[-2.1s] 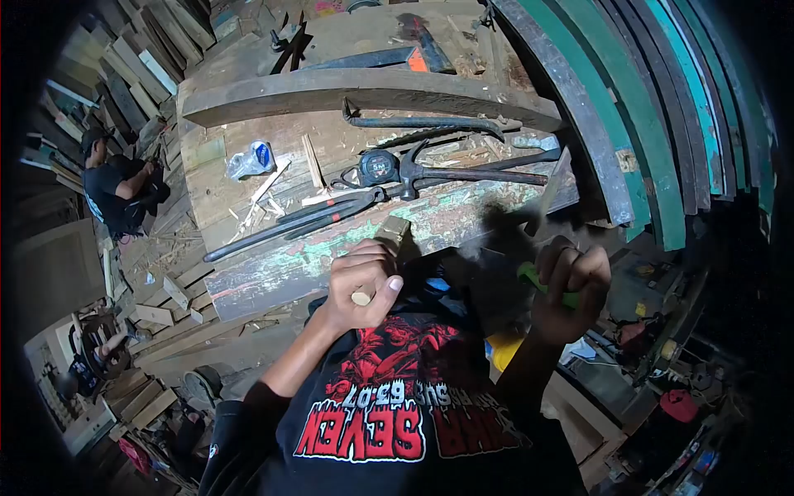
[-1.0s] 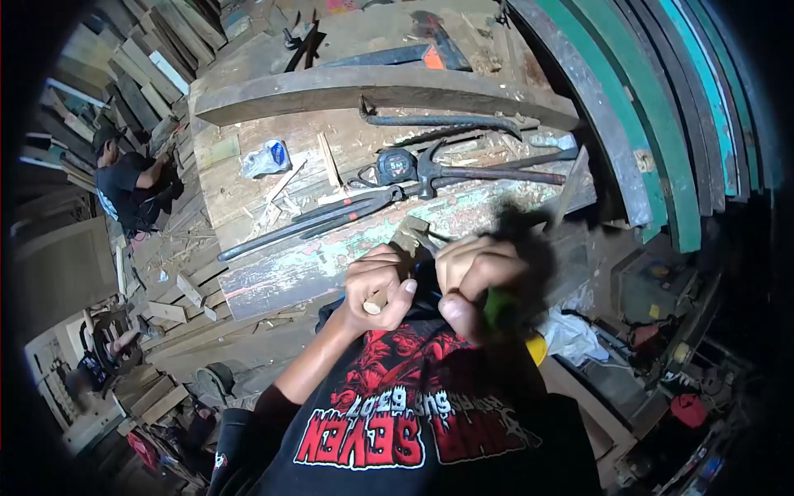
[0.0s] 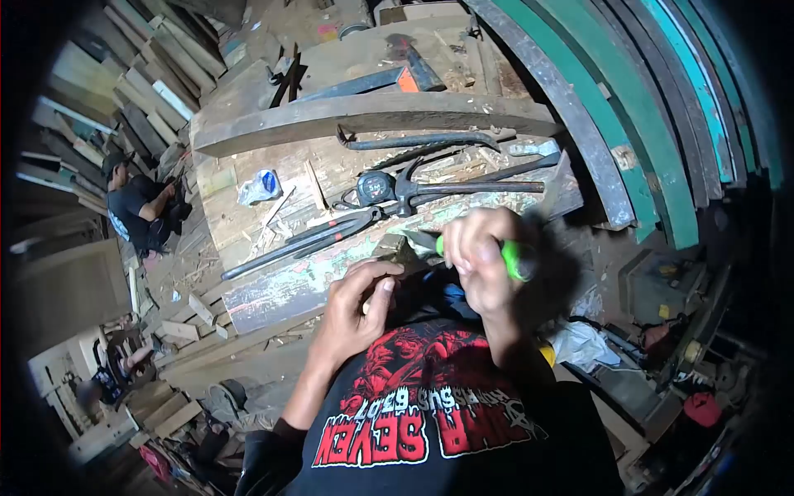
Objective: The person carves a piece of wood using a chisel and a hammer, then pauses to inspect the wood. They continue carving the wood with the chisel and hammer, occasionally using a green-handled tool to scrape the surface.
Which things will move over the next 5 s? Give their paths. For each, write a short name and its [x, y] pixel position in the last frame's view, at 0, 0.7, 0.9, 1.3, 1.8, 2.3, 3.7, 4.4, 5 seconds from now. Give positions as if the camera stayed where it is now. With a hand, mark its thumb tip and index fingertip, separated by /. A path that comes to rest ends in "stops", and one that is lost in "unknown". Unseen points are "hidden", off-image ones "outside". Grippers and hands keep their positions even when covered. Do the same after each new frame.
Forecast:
tapered wooden peg: [386, 258] [383, 257] [388, 259] [388, 259] [388, 258] [395, 259] hidden [377, 261] [388, 277]
green-handled chisel: [465, 250] [447, 254] [450, 271] [437, 259] [359, 242] [367, 233] hidden [354, 244] [348, 286]
metal claw hammer: [449, 188] [449, 188] [449, 188] [449, 188] [447, 188] [457, 184] [479, 288] [492, 186] [471, 185]
left hand: [391, 281]/[397, 271] [395, 272]/[378, 256] [403, 276]/[391, 245] [409, 280]/[401, 271] [384, 256]/[381, 244] [387, 251]/[388, 242] [390, 261]/[392, 244] [374, 257]/[367, 271] [366, 284]/[362, 268]
right hand: [469, 239]/[475, 254] [427, 255]/[452, 265] [409, 273]/[438, 277] [399, 275]/[426, 255] [457, 199]/[462, 172] [462, 192]/[471, 168] [497, 319]/[508, 291] [499, 212]/[500, 201] [474, 202]/[478, 183]

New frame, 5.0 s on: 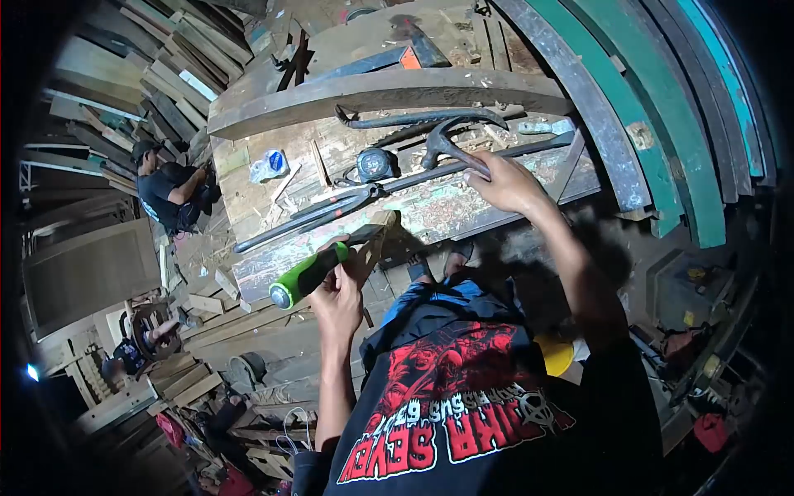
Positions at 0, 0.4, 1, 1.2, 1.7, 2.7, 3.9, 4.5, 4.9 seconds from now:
tapered wooden peg: [368, 252] [374, 252] [366, 242] [363, 236] [356, 229] hidden hidden [355, 239] [357, 242]
green-handled chisel: [329, 258] [327, 257] [318, 251] [321, 236] [342, 193] [342, 208] [355, 202] [301, 241] [303, 262]
metal claw hammer: [471, 162] [476, 155] [472, 157] [471, 157] [497, 75] [371, 184] [426, 180] [458, 187] [461, 175]
left hand: [345, 256]/[344, 241] [351, 252]/[350, 243] [343, 251]/[344, 240] [347, 242]/[343, 229] [352, 224]/[339, 229] [348, 234]/[352, 216] [368, 229]/[371, 209] [318, 238]/[322, 225] [315, 256]/[312, 240]
right hand: [470, 180]/[477, 160] [487, 175]/[489, 150] [474, 178]/[487, 148] [476, 162]/[489, 152] [510, 118]/[511, 65] [380, 258]/[355, 161] [475, 242]/[465, 165] [466, 202]/[476, 187] [468, 183]/[474, 175]

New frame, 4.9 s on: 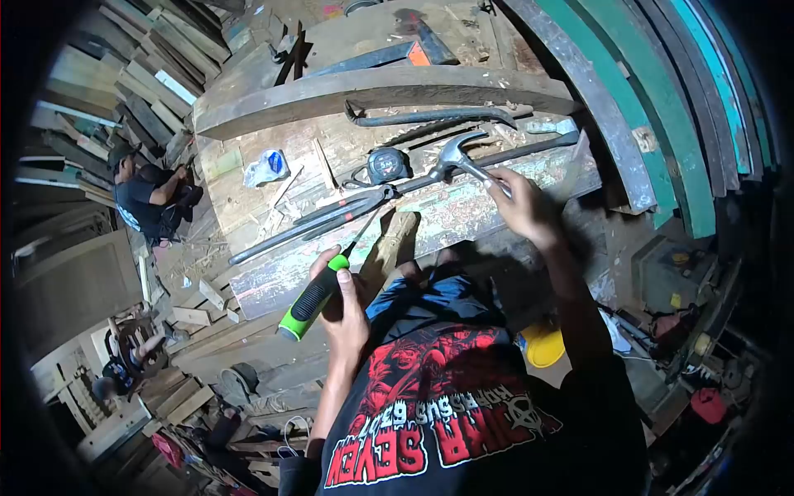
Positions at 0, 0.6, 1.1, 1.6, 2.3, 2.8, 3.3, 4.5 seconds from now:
tapered wooden peg: [388, 250] [386, 249] [379, 256] [370, 266] [372, 245] [403, 262] [391, 269] [387, 262]
green-handled chisel: [329, 275] [334, 268] [336, 261] [398, 207] [468, 254] [466, 233] [467, 243] [431, 241]
left hand: [343, 268]/[335, 250] [349, 264]/[341, 248] [357, 260]/[348, 236] [333, 259]/[332, 247] [275, 223]/[327, 227] [425, 253]/[411, 258] [399, 267]/[387, 281] [417, 274]/[391, 291]
right hand: [491, 184]/[493, 175] [485, 179]/[488, 163] [349, 278]/[324, 221] [454, 205]/[388, 173] [458, 244]/[482, 258] [430, 212]/[450, 230] [441, 229]/[464, 238] [430, 233]/[450, 233]

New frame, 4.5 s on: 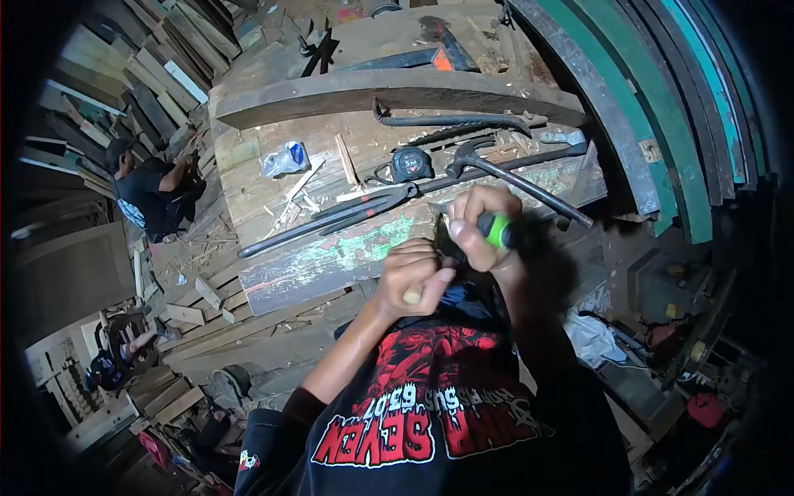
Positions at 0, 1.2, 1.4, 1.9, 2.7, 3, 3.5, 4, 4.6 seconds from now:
green-handled chisel: [478, 227] [524, 227] [481, 227] [493, 233] [483, 233] [520, 250] [476, 235] [482, 224] [511, 240]
left hand: [451, 265]/[424, 281] [439, 267]/[409, 284] [442, 270]/[412, 287] [442, 272]/[412, 287] [447, 280]/[422, 294] [446, 281]/[422, 293] [446, 282]/[423, 294] [447, 288]/[426, 294] [445, 280]/[422, 293]
right hand: [479, 218]/[494, 221] [522, 221]/[531, 226] [462, 216]/[478, 228] [483, 224]/[504, 237] [476, 235]/[496, 241] [489, 274]/[505, 261] [452, 232]/[484, 236] [460, 226]/[489, 231] [500, 264]/[509, 255]

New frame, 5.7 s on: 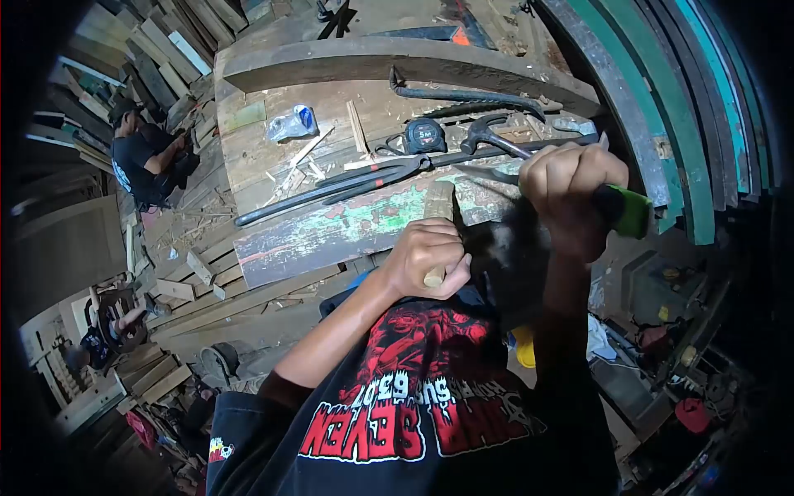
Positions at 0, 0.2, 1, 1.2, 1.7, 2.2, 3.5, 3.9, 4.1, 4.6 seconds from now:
tapered wooden peg: [438, 219] [441, 218] [435, 217] [432, 217] [397, 243] [367, 244] [382, 261] [387, 265] stops
green-handled chisel: [558, 196] [516, 192] [514, 205] [565, 222] [564, 226] [451, 238] [436, 260] [480, 273] [445, 260] [422, 246]
left hand: [465, 259]/[442, 268] [467, 266]/[446, 270] [463, 263]/[443, 268] [460, 267]/[439, 272] [411, 252]/[400, 267] [348, 247]/[354, 260] [412, 310]/[390, 316] [413, 325]/[415, 309] [412, 327]/[415, 312] [415, 319]/[408, 315]
right hand: [550, 195]/[564, 203] [489, 187]/[517, 195] [507, 198]/[528, 211] [547, 229]/[564, 235] [536, 235]/[557, 237] [414, 231]/[447, 239] [446, 247]/[434, 242] [470, 273]/[491, 283] [440, 276]/[467, 270] [419, 248]/[440, 246]

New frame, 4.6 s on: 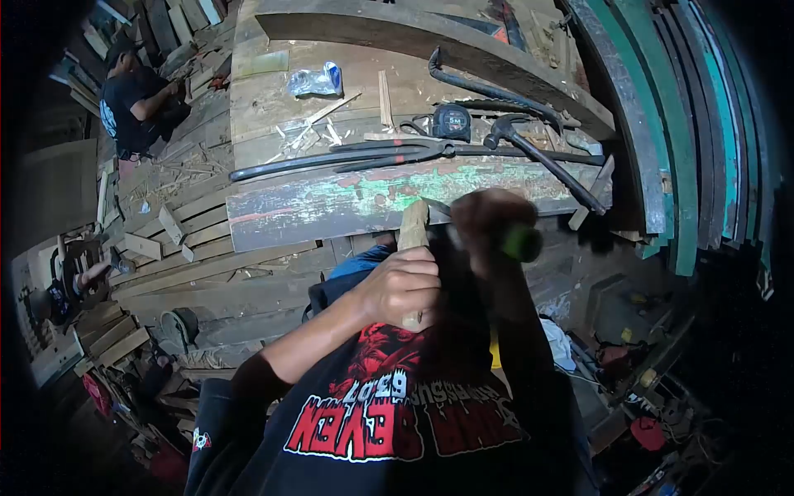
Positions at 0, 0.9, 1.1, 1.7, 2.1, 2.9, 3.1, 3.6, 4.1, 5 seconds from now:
tapered wooden peg: [413, 246] [401, 239] [405, 243] [357, 197] [395, 166] [516, 197] [538, 187] [548, 179] [581, 182] [561, 173]
green-handled chisel: [484, 229] [529, 302] [442, 270] [564, 279] [592, 261] [549, 183] [560, 178] [548, 133] stops
left hand: [433, 305]/[429, 300] [431, 277]/[401, 293] [425, 288]/[403, 299] [280, 187]/[300, 197] [290, 156]/[322, 146] [456, 130]/[470, 134] [487, 133]/[493, 144] [524, 136]/[546, 127] [520, 160]/[518, 148] [516, 167]/[507, 138]
right hand: [483, 230]/[499, 232] [494, 318]/[501, 310] [453, 267]/[463, 265] [544, 260]/[557, 264] [624, 254]/[604, 257] [588, 181]/[593, 180] [581, 189]/[599, 175] [544, 201]/[552, 166] [567, 181]/[570, 171] [590, 185]/[585, 170]

